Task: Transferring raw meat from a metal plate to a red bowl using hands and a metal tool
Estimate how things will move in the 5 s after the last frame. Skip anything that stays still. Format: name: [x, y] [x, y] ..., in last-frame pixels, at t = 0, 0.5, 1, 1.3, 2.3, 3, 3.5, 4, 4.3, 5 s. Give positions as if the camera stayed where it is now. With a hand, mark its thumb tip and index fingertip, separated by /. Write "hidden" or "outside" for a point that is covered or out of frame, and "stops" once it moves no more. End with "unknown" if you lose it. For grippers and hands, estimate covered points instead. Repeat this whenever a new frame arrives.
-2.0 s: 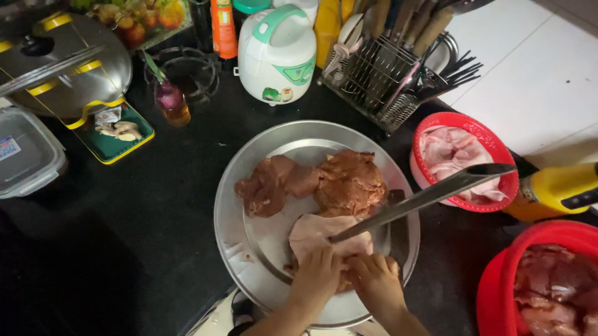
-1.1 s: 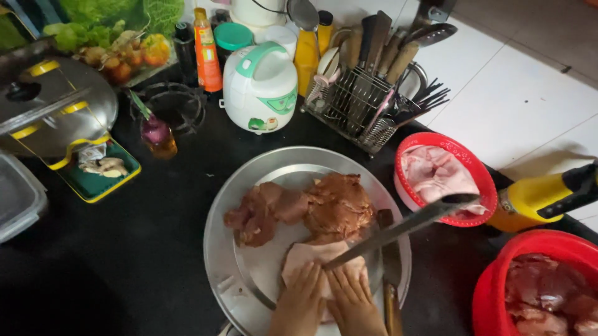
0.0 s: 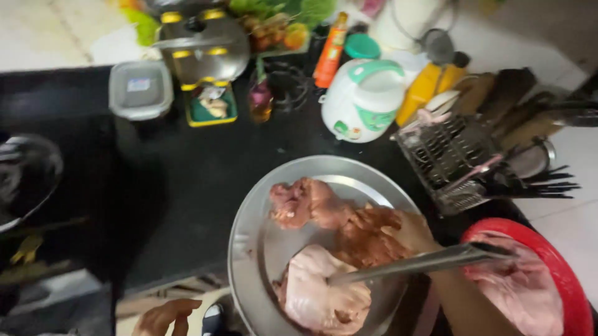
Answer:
marinated meat slice: [372, 237] [372, 247] [415, 261] outside [488, 297] [364, 287] [339, 289] [328, 295] [320, 291] [326, 294]
left hand: [179, 318]/[198, 304] outside/[194, 333] [191, 331]/[207, 324] outside [501, 227]/[476, 223] [391, 241]/[376, 230] [328, 265]/[327, 254] [310, 282]/[307, 266] [281, 267]/[276, 255] [320, 287]/[313, 266]
right hand: [383, 229]/[381, 216] [379, 236]/[392, 237] [449, 247]/[460, 254] [574, 305]/[572, 270] outside/[572, 198] [403, 226]/[407, 224] [366, 280]/[364, 282] [367, 311]/[372, 300] [374, 313]/[385, 309] [353, 305]/[351, 306]

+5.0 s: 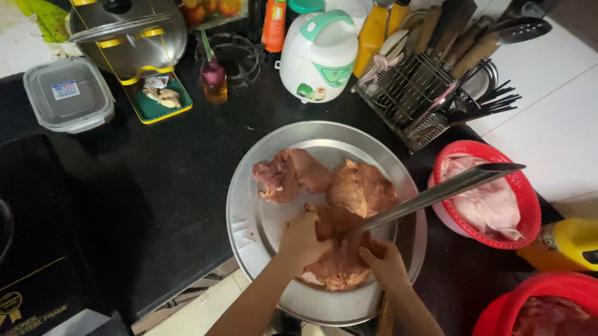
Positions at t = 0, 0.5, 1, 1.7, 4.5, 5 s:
marinated meat slice: [339, 247] [339, 249] [332, 246] [332, 246] [324, 249] [324, 249]
ragged pale pork fat slice: hidden hidden hidden hidden [497, 191] [592, 147]
left hand: [331, 243]/[318, 227] [321, 247]/[312, 237] [288, 222]/[295, 215] [301, 218]/[304, 215] unknown
right hand: [360, 249]/[359, 251] [377, 234]/[372, 243] [373, 252]/[385, 253] [359, 268]/[388, 269] [524, 172]/[518, 159] outside

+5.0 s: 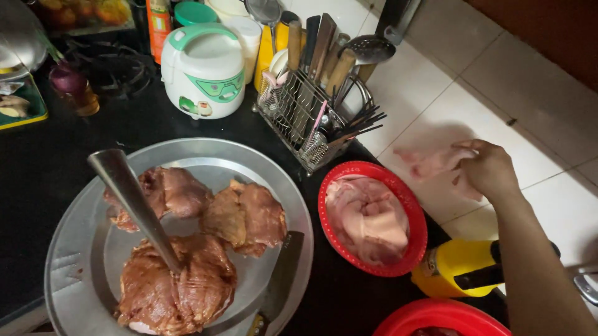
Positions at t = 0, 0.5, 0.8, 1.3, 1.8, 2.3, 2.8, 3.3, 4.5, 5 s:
ragged pale pork fat slice: [439, 166] [362, 232] [246, 278] outside outside outside outside outside outside [22, 220]
right hand: [472, 161]/[455, 149] [404, 218]/[370, 203] [233, 262]/[271, 268] [163, 323]/[155, 284] outside/[78, 335] [104, 302]/[121, 310] outside/[86, 321] outside [191, 198]/[199, 185] unknown

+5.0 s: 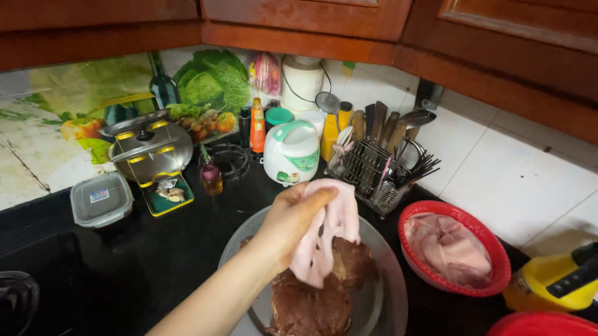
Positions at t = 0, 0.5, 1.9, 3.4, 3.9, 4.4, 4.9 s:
ragged pale pork fat slice: [327, 229] [323, 223] [316, 229] [315, 291] [302, 313] [308, 312] [296, 294]
wooden-handled kitchen knife: hidden [380, 246] [373, 311] [366, 331] stops
left hand: [332, 193]/[335, 195] [322, 199]/[326, 200] [339, 199]/[338, 187] [294, 288]/[298, 277] [289, 304]/[299, 299] [287, 285]/[284, 269] [305, 323]/[302, 310]

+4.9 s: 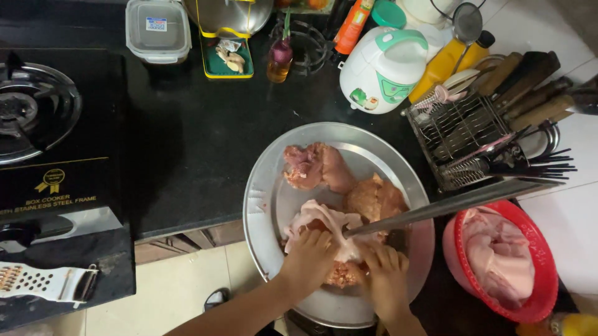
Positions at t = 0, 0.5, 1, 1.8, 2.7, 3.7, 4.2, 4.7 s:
ragged pale pork fat slice: [332, 229] [332, 232] [335, 244] [329, 241] [331, 248] [336, 252] [334, 249] [335, 246]
wooden-handled kitchen knife: [396, 243] [396, 243] [396, 243] [384, 292] [313, 288] [310, 283] [309, 282] [307, 277]
left hand: [331, 260]/[333, 247] [331, 257]/[331, 259] [311, 294]/[322, 283] [292, 239]/[289, 244] [261, 249]/[264, 252] [240, 240]/[244, 246] [238, 257]/[237, 261] [293, 229]/[289, 222]
right hand: [347, 266]/[357, 242] [358, 263]/[359, 247] [358, 291]/[352, 286] outside outside/[320, 326] unknown

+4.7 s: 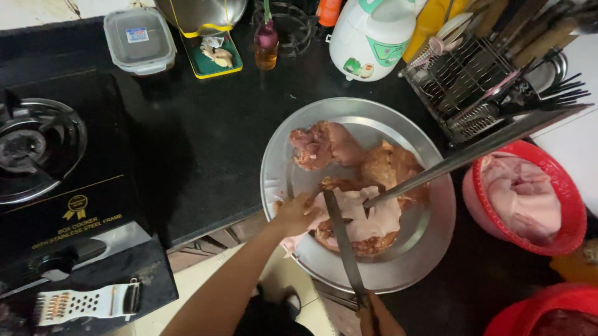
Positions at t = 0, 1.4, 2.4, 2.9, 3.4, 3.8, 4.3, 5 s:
wooden-handled kitchen knife: [344, 247] [310, 234] [327, 237] stops
small strip of pork fat: hidden [304, 165] [387, 159] [385, 135] [373, 159] [377, 156] [533, 95] [511, 155]
left hand: [317, 208]/[312, 202] [320, 148]/[327, 145] [401, 161]/[413, 131] [340, 155]/[345, 163] [346, 168]/[347, 170] [353, 170]/[357, 160] [490, 95]/[479, 55] [461, 160]/[445, 124]
right hand: [362, 309]/[366, 289] [339, 280]/[337, 261] [398, 149]/[398, 157] [395, 121]/[392, 130] [402, 144]/[400, 160] [405, 150]/[404, 158] [583, 122]/[587, 119] [549, 164]/[513, 152]

